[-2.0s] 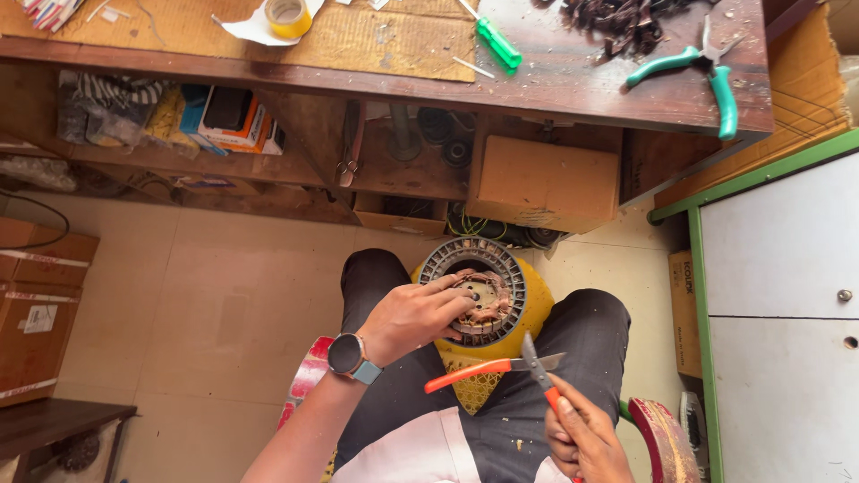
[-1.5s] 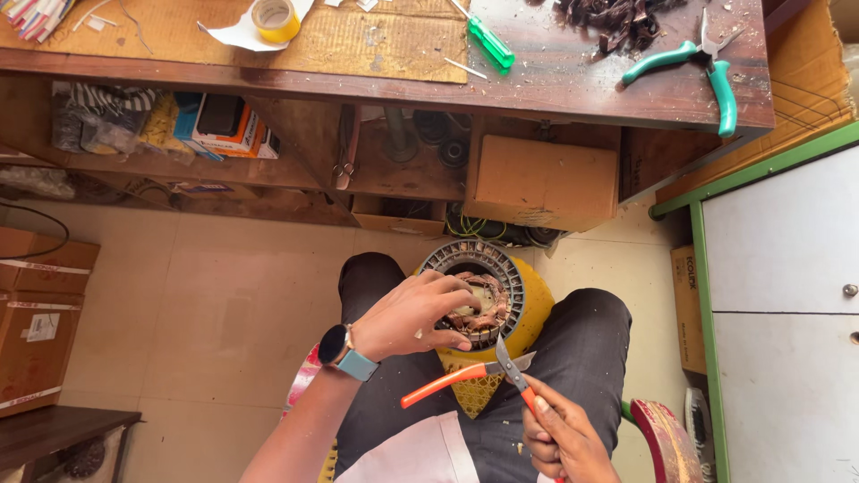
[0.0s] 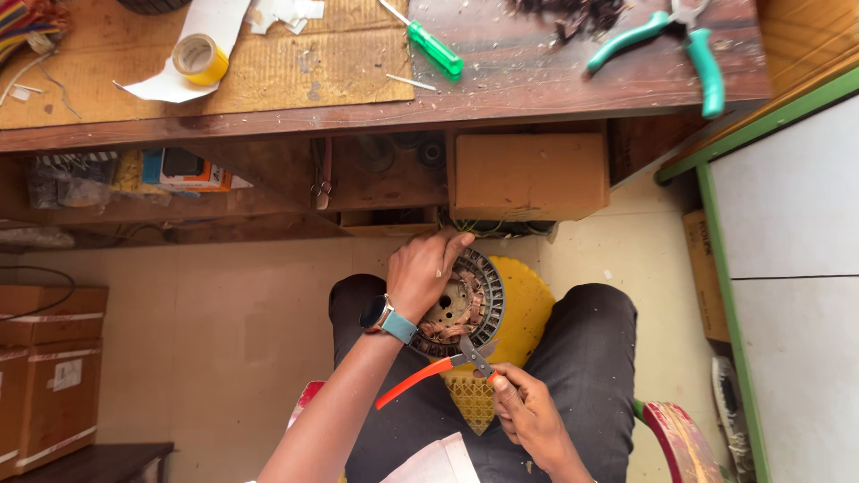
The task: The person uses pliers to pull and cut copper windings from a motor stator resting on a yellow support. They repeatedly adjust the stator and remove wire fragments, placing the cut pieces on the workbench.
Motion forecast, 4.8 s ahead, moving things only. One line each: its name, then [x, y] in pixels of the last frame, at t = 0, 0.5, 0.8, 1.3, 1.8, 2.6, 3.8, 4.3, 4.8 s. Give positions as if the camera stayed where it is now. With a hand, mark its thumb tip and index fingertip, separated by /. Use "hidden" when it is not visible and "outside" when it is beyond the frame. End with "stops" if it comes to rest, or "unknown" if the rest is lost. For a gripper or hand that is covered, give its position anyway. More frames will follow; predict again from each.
orange-handled cutting pliers: [474, 357] [464, 351] [497, 355] [536, 377] [524, 386] [522, 372] [471, 327] [469, 331] [468, 319]
motor stator with copper windings: [448, 303] [446, 297] [471, 299] [517, 315] [518, 314] [520, 318] [466, 283] [470, 283] [446, 283]
black slotted cylindrical ring stack: [450, 302] [448, 298] [473, 296] [517, 314] [517, 313] [518, 318] [465, 283] [464, 286] [436, 288]
left hand: [468, 237]/[458, 244] [465, 228]/[459, 224] [480, 234]/[473, 236] [549, 252]/[537, 256] [541, 234]/[535, 246] [562, 258]/[540, 250] [488, 225]/[476, 222] [497, 237]/[490, 226] [463, 428]/[436, 401]
right hand: [500, 380]/[482, 381] [480, 367]/[472, 366] [521, 379]/[508, 383] [562, 401]/[536, 405] [546, 414]/[527, 406] [547, 402]/[522, 397] [497, 343]/[498, 339] [500, 350]/[491, 334] [503, 362]/[499, 319]

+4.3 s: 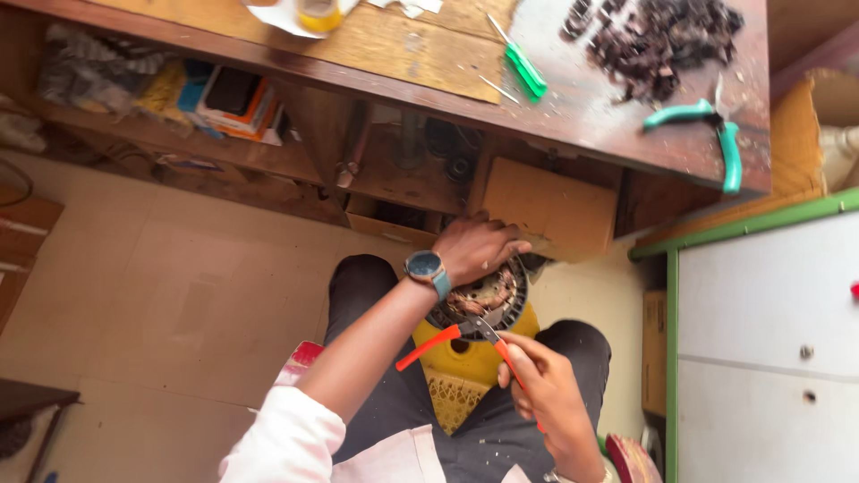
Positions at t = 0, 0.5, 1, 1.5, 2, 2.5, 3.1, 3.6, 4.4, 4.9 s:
orange-handled cutting pliers: [479, 326] [477, 316] [480, 324] [473, 333] [481, 327] [473, 338] [460, 358] [462, 353] [590, 353] [657, 384]
motor stator with copper windings: [482, 284] [473, 274] [473, 274] [465, 282] [469, 275] [469, 290] [461, 292] [463, 286] [470, 290] [483, 273]
black slotted cylindrical ring stack: [476, 286] [464, 276] [464, 276] [464, 276] [464, 276] [462, 287] [456, 287] [459, 281] [467, 285] [473, 271]
left hand: [528, 245]/[518, 236] [456, 416]/[432, 386] [490, 413]/[479, 403] [468, 272]/[457, 269] [450, 335]/[445, 322] [518, 276]/[509, 263] [515, 286]/[510, 268] [512, 281]/[507, 268] [525, 280]/[518, 258] [536, 397]/[545, 366]
right hand: [508, 348]/[496, 335] [505, 362]/[504, 324] [473, 362]/[450, 348] [485, 357]/[456, 347] [492, 369]/[457, 352] [481, 377]/[455, 370] [457, 405]/[447, 384] [448, 399]/[441, 390] [578, 374]/[549, 362] [619, 368]/[589, 345]

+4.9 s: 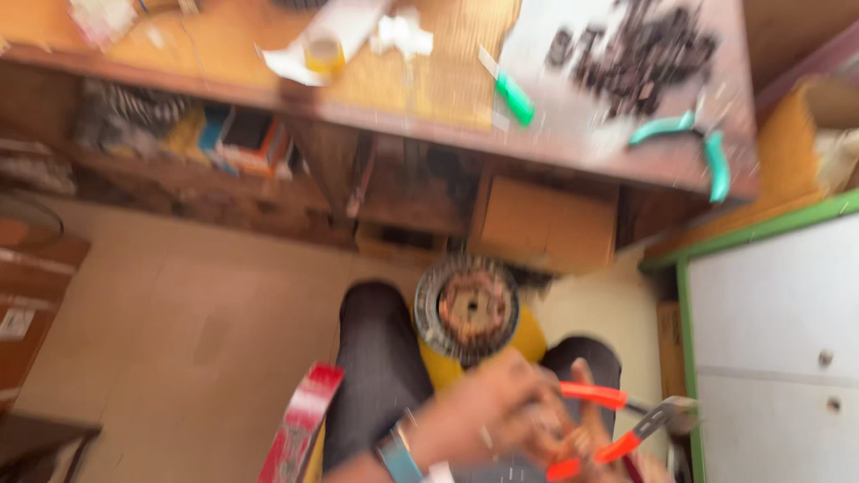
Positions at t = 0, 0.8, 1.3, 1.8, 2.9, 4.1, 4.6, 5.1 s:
orange-handled cutting pliers: [658, 415] [611, 392] [510, 394] [483, 390] [489, 386] [487, 398] stops
motor stator with copper windings: [474, 306] [474, 306] [475, 317] [490, 319] [481, 333] [491, 347] [484, 344] [497, 344]
black slotted cylindrical ring stack: [466, 306] [466, 306] [470, 317] [486, 320] [477, 333] [486, 347] [480, 341] [495, 342]
left hand: [539, 431]/[546, 400] [520, 405]/[529, 348] [465, 365]/[512, 292] [477, 373]/[509, 310] [501, 298]/[491, 287] [525, 318]/[514, 301] [522, 313]/[508, 295] [540, 331]/[527, 319]
right hand: [624, 402]/[593, 380] [634, 438]/[622, 400] [541, 431]/[524, 405] [519, 428]/[498, 400] [514, 414]/[530, 370] [511, 414]/[510, 394] [502, 406]/[512, 384] [518, 422]/[517, 412]

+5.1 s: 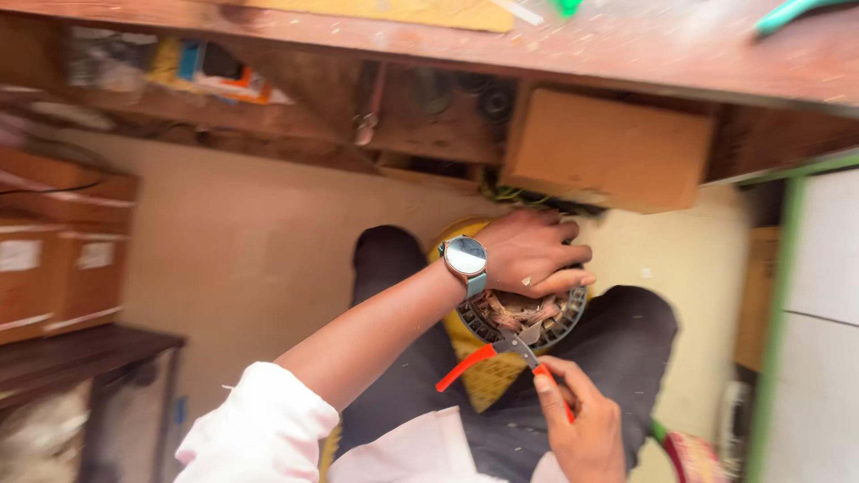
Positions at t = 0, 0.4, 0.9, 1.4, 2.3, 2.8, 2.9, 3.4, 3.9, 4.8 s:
orange-handled cutting pliers: [514, 343] [549, 331] [555, 326] [545, 337] [538, 338] [540, 338] [538, 339] [549, 336] [570, 348] [644, 371]
motor stator with copper windings: [525, 293] [559, 279] [559, 279] [559, 279] [552, 283] [553, 280] [552, 280] [554, 280] [558, 287] [562, 285]
black slotted cylindrical ring stack: [523, 287] [555, 275] [555, 275] [555, 275] [549, 282] [551, 278] [551, 278] [554, 278] stops
left hand: [580, 283]/[568, 262] [566, 259]/[558, 232] outside/[500, 433] [519, 455]/[504, 413] [576, 223]/[560, 215] [579, 220]/[564, 217] [577, 220]/[563, 217] [582, 220]/[567, 210] [594, 234]/[583, 218] [545, 332]/[548, 312]
right hand: [544, 380]/[545, 366] [586, 384]/[570, 358] [564, 372]/[561, 355] [541, 388]/[494, 361] [525, 393]/[497, 369] [520, 392]/[497, 375] [529, 390]/[505, 377] [516, 381]/[517, 365] [549, 391]/[551, 363] [601, 414]/[598, 354]

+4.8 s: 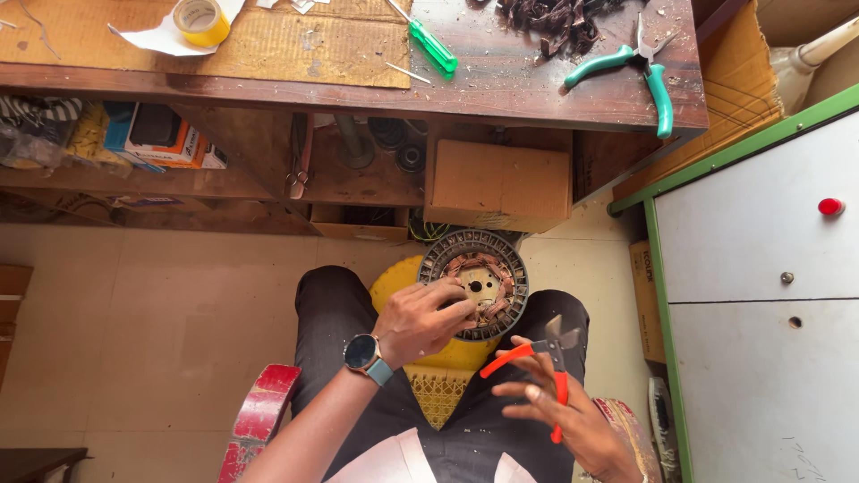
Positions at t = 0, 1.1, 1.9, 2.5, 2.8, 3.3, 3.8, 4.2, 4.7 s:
orange-handled cutting pliers: [553, 345] [567, 340] [532, 351] [479, 366] [487, 359] [485, 355] [462, 347] [469, 340] [464, 337]
motor stator with copper windings: [476, 286] [469, 311] [465, 311] [466, 294] [470, 295] [465, 290] [453, 284] stops
black slotted cylindrical ring stack: [472, 284] [472, 284] [472, 284] [466, 294] [469, 296] [464, 291] [452, 287] [455, 282] [453, 279]
left hand: [470, 325]/[469, 307] [472, 360]/[480, 328] [449, 362]/[509, 297] [481, 228]/[472, 230] [497, 238]/[473, 246] [477, 230]/[459, 237] [473, 225]/[455, 234] [471, 222]/[454, 225] [471, 222]/[458, 224]
right hand: [529, 387]/[519, 343] [564, 366]/[544, 362] [547, 375]/[545, 352] [509, 393]/[494, 375] [510, 386]/[499, 368] [503, 388]/[499, 373] [489, 373]/[483, 370] [497, 360]/[485, 359] [493, 364]/[483, 366]

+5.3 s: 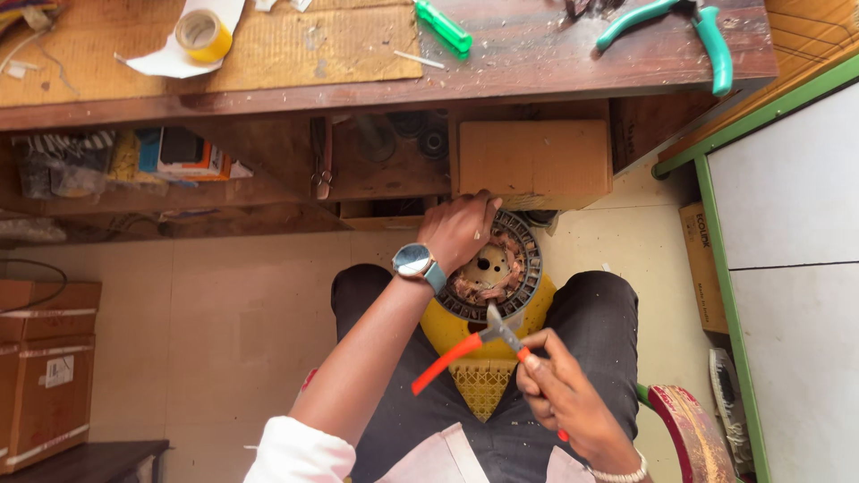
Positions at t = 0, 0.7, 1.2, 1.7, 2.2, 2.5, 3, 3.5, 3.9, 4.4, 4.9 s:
orange-handled cutting pliers: [499, 327] [489, 308] [479, 314] [482, 307] [482, 309] [481, 303] [475, 300] [472, 308] [467, 316] [460, 321] [461, 321]
motor stator with copper windings: [486, 266] [480, 262] [467, 268] [472, 257] [456, 262] stops
black slotted cylindrical ring stack: [485, 267] [478, 262] [468, 270] [471, 259] [453, 264] stops
left hand: [495, 204]/[486, 204] [498, 210]/[486, 204] [500, 221]/[494, 211] [499, 209]/[493, 199] [454, 211]/[437, 209] [456, 403]/[438, 377] [509, 409]/[501, 402] [474, 358]/[463, 348] [454, 188]/[444, 202] [447, 190]/[443, 201] [447, 190]/[439, 202]
right hand: [529, 359]/[523, 360] [499, 320]/[513, 315] [510, 326]/[519, 297] [516, 331]/[505, 310] [523, 338]/[509, 321] [524, 338]/[507, 322] [497, 335]/[480, 317] [484, 344]/[454, 357] [474, 356]/[449, 358] [463, 366]/[442, 360] [459, 367]/[442, 365]

